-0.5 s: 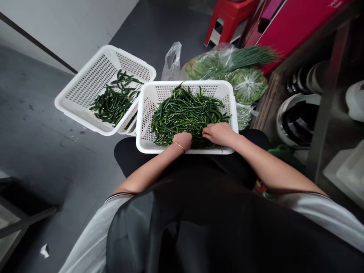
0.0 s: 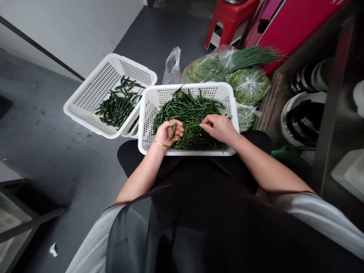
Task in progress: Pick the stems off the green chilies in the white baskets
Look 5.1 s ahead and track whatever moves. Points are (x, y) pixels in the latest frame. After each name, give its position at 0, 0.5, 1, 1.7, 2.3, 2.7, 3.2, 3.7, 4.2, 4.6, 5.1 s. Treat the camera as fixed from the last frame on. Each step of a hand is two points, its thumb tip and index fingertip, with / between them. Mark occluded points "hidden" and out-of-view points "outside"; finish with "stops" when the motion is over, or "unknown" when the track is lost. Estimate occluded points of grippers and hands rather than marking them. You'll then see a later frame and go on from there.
handful of green chilies: (173, 131) (182, 137) (194, 141) (192, 134) (167, 135) (184, 131) (174, 131) (197, 123) (177, 131) (191, 142) (193, 142)
left hand: (178, 122)/(182, 126) (187, 127)/(186, 133) (200, 144)/(197, 143) (196, 138)/(197, 135) (176, 126)/(172, 132) (197, 138)/(189, 139) (185, 130)/(186, 133) (212, 124)/(203, 124) (184, 125)/(182, 126) (202, 137)/(194, 140) (201, 152)/(198, 149)
right hand: (200, 125)/(202, 127) (188, 142)/(188, 141) (198, 128)/(204, 140) (198, 135)/(202, 136) (196, 143)/(196, 144) (186, 128)/(192, 133) (221, 138)/(221, 136) (204, 131)/(208, 136) (210, 139)/(214, 135) (198, 143)/(200, 143) (201, 139)/(204, 143)

